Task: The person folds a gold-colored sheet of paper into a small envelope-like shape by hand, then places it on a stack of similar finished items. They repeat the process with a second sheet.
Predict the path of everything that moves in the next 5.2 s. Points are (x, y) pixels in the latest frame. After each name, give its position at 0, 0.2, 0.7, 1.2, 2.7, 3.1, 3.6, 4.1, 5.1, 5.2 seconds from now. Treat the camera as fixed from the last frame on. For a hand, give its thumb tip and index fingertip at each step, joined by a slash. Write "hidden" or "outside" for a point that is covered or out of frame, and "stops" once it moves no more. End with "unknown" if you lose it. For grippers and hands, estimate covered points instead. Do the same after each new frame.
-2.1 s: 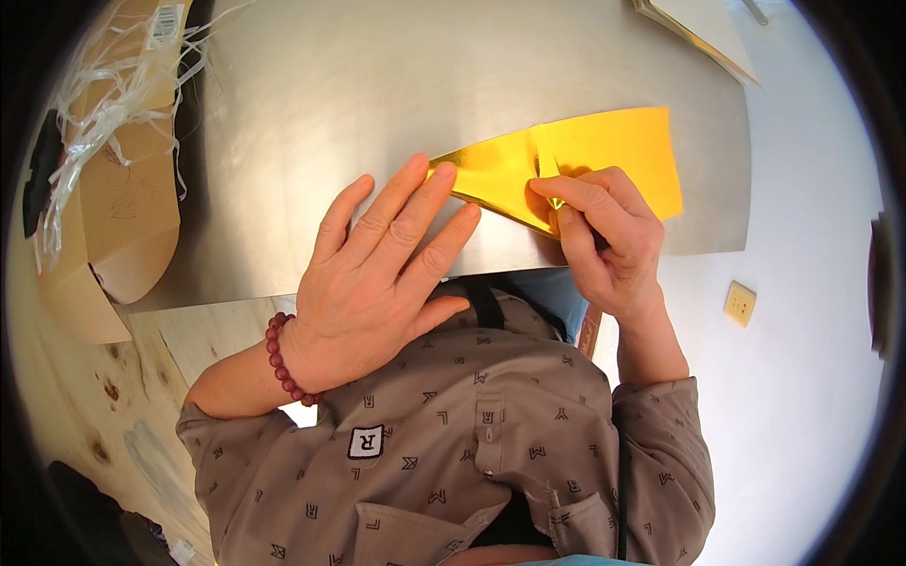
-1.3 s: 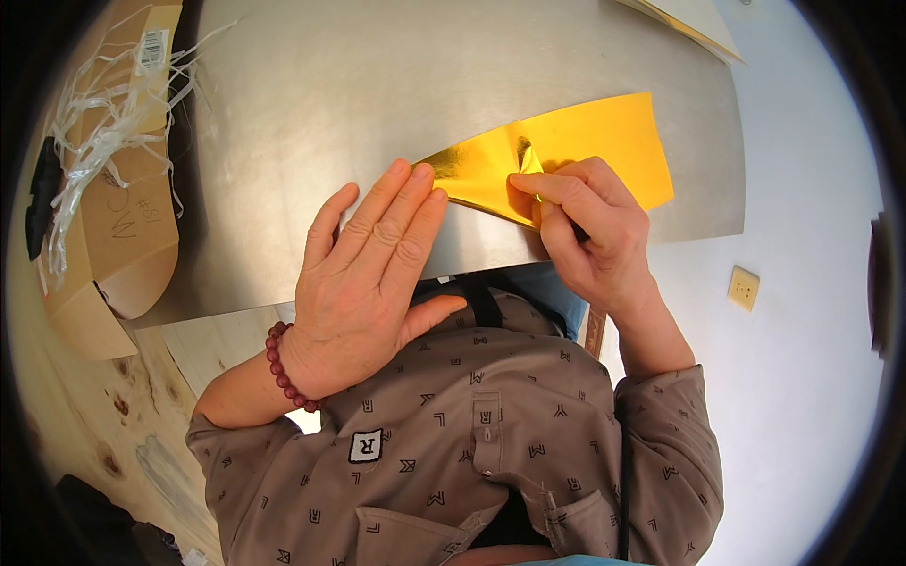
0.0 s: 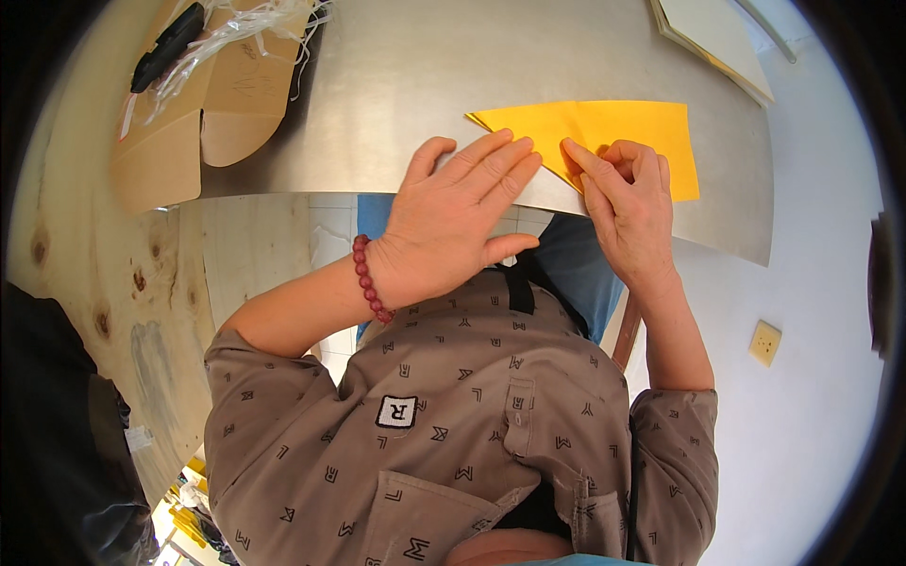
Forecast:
gold foil paper sheet: (587, 139) (586, 138) (590, 141) (593, 137) (597, 88) (580, 85) (575, 120) (578, 133) (552, 126) (554, 139)
left hand: (523, 239)/(533, 160) (507, 219)/(511, 141) (501, 201)/(508, 135) (497, 197)/(505, 133) (535, 213)/(558, 169) (558, 248)/(585, 200) (656, 241)/(685, 199) (596, 94)/(607, 80) (494, 153)/(518, 111) (490, 188)/(512, 132)
right hand: (590, 181)/(573, 149) (590, 179)/(574, 148) (582, 178)/(575, 144) (558, 195)/(551, 165) (628, 123)/(670, 97) (624, 110)/(662, 68) (612, 87)/(615, 78) (620, 119)/(613, 94) (574, 158)/(579, 126) (567, 181)/(576, 140)

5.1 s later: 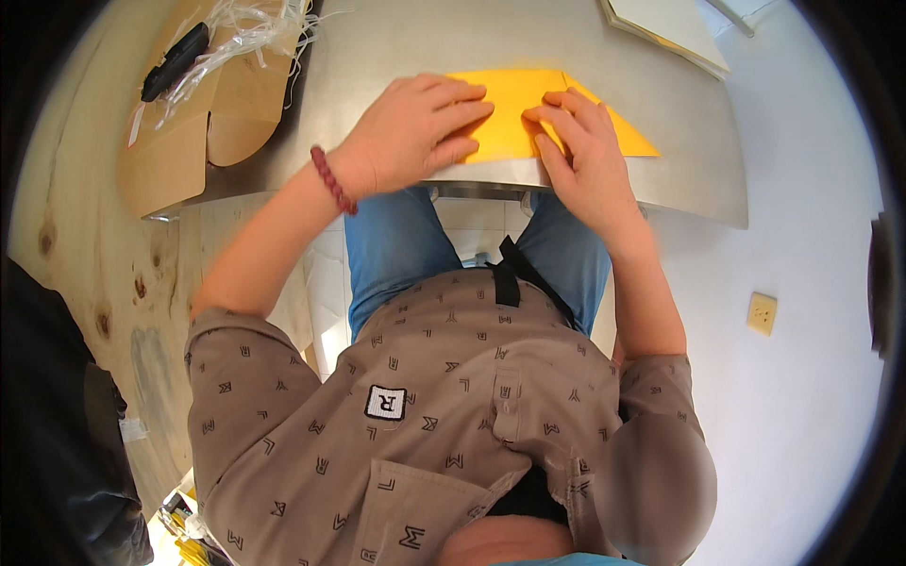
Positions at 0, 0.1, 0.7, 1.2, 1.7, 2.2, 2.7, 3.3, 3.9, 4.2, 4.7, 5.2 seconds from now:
gold foil paper sheet: (515, 116) (517, 126) (520, 114) (535, 114) (532, 115) (532, 123) (535, 123) (530, 125) (529, 126) (530, 126) (531, 132) (531, 124)
left hand: (466, 146)/(484, 106) (465, 176)/(479, 124) (466, 139)/(456, 135) (478, 111)/(455, 108) (472, 146)/(484, 110) (462, 226)/(476, 149) (468, 237)/(483, 142) (469, 234)/(479, 145) (463, 233)/(461, 135) (468, 229)/(461, 134) unknown
right hand: (539, 143)/(540, 114) (535, 163)/(538, 125) (534, 166)/(544, 150) (543, 142)/(551, 143) (546, 142)/(556, 144) (554, 150)/(562, 151) (560, 151)/(568, 154) (559, 151)/(565, 152) (551, 150)/(560, 153) (552, 151)/(563, 154) (550, 152)/(562, 154) (548, 151)/(544, 124)

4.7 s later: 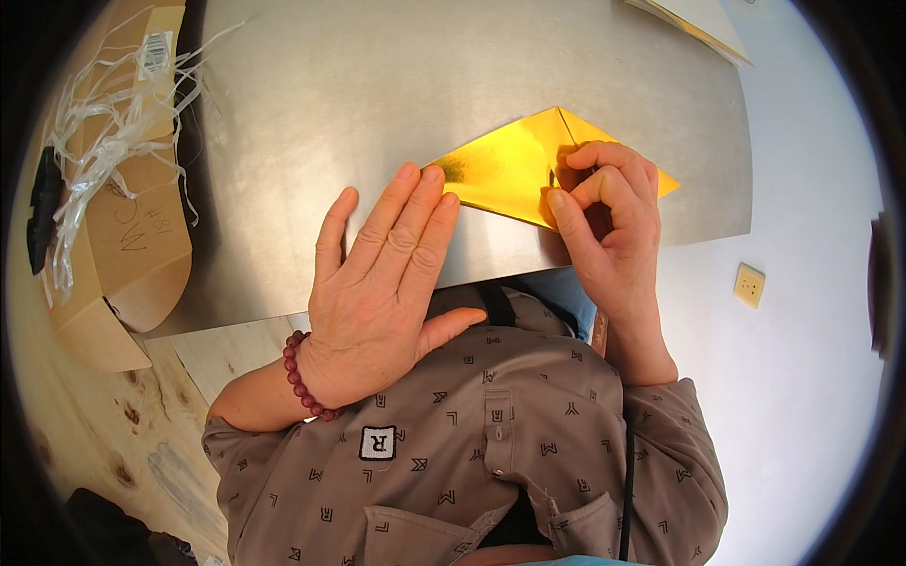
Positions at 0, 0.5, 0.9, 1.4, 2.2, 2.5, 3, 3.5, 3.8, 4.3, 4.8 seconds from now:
gold foil paper sheet: (535, 170) (539, 168) (542, 168) (533, 159) (532, 163) (543, 164) (522, 158) (548, 170) (565, 168) (546, 217) (534, 142)
right hand: (560, 197)/(578, 207) (558, 197)/(555, 166) (563, 200)/(543, 155) (557, 191)/(542, 147) (551, 185)/(540, 143) (558, 189)/(554, 140) (509, 221)/(499, 183) (585, 260)/(585, 229) (631, 251)/(678, 207) (606, 231)/(610, 205) (603, 118)/(581, 75)

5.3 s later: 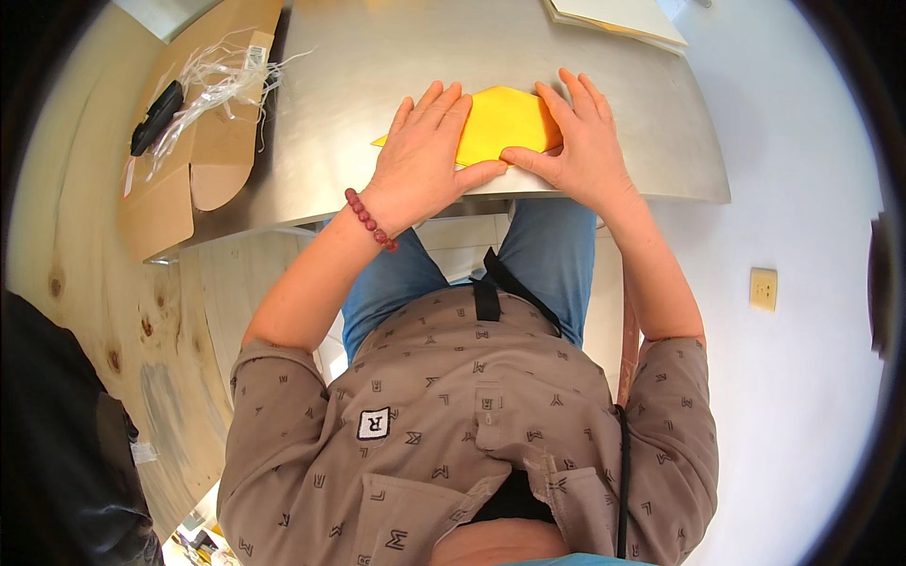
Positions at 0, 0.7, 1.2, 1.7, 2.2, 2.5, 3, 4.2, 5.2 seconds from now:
gold foil paper sheet: (501, 125) (499, 127) (489, 134) (484, 133) (488, 130) (456, 119) (471, 114) (483, 121) (483, 121)
left hand: (496, 165)/(463, 96) (497, 165)/(464, 96) (497, 167)/(484, 107) (410, 187)/(404, 141) (424, 187)/(411, 138) (432, 191)/(413, 142) (464, 200)/(434, 146) (490, 221)/(467, 161) (479, 221)/(467, 162)
right hand: (511, 150)/(542, 86) (557, 120)/(555, 89) (502, 117)/(493, 91) (504, 117)/(493, 89) (539, 155)/(526, 137) (526, 106)/(520, 95) (497, 80)/(500, 69) (490, 84)/(493, 66) (489, 85)/(492, 65)

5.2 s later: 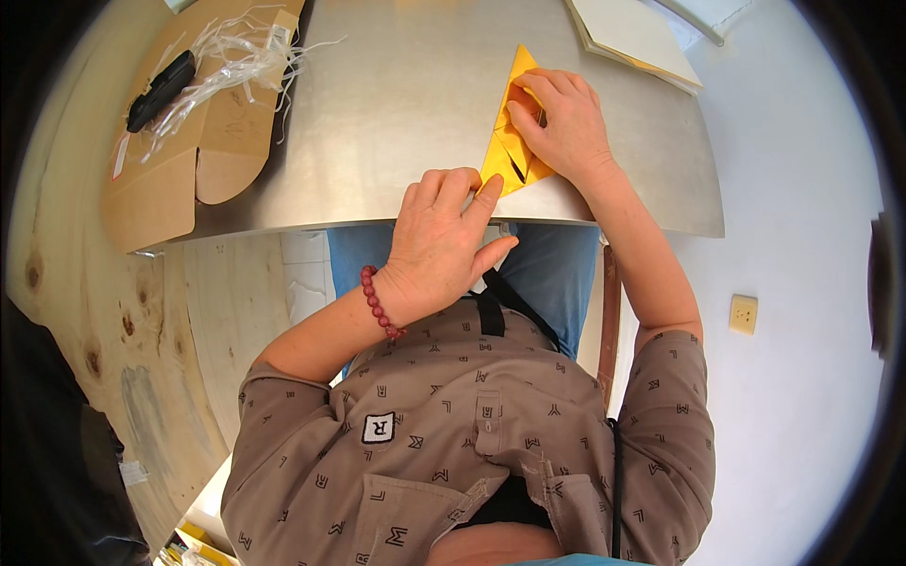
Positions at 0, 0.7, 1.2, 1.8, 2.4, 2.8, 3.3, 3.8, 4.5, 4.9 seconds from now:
left hand: (500, 241)/(497, 182) (496, 108)/(501, 96) (499, 122)/(503, 102) (494, 124)/(515, 99) (496, 125)/(514, 98) (495, 124)/(513, 97) (491, 122)/(514, 97) (495, 126)/(513, 98) (494, 135)/(512, 96) (495, 146)/(512, 103)
right hand: (518, 104)/(522, 84) (516, 105)/(523, 86) (563, 100)/(571, 77) (529, 131)/(534, 91) (542, 168)/(530, 130) (547, 197)/(530, 165) (551, 193)/(536, 157) (531, 172)/(526, 124) (545, 217)/(539, 179) (530, 222)/(532, 179)

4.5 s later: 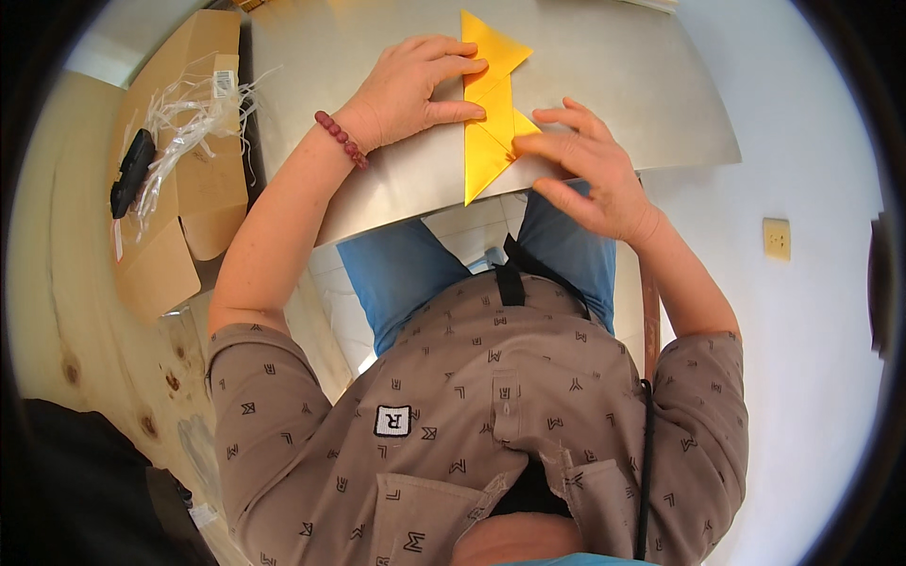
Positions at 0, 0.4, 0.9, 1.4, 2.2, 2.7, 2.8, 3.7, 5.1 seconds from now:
gold foil paper sheet: (491, 106) (491, 114) (496, 131) (496, 107) (494, 101) (510, 151) (511, 153) (503, 118) (511, 123)
left hand: (469, 107)/(477, 62) (472, 119)/(477, 70) (478, 146)/(481, 86) (463, 138)/(481, 93) (482, 120)/(481, 76) (502, 188)/(500, 136) (505, 185)/(497, 125) (498, 141)/(508, 136) (511, 143)/(511, 139)
right hand: (541, 181)/(524, 143) (527, 190)/(517, 145) (530, 189)/(522, 158) (525, 149)/(540, 156) (546, 160)/(559, 161) (529, 198)/(511, 195) (530, 198)/(514, 190) (553, 174)/(547, 152) (567, 170)/(565, 147)

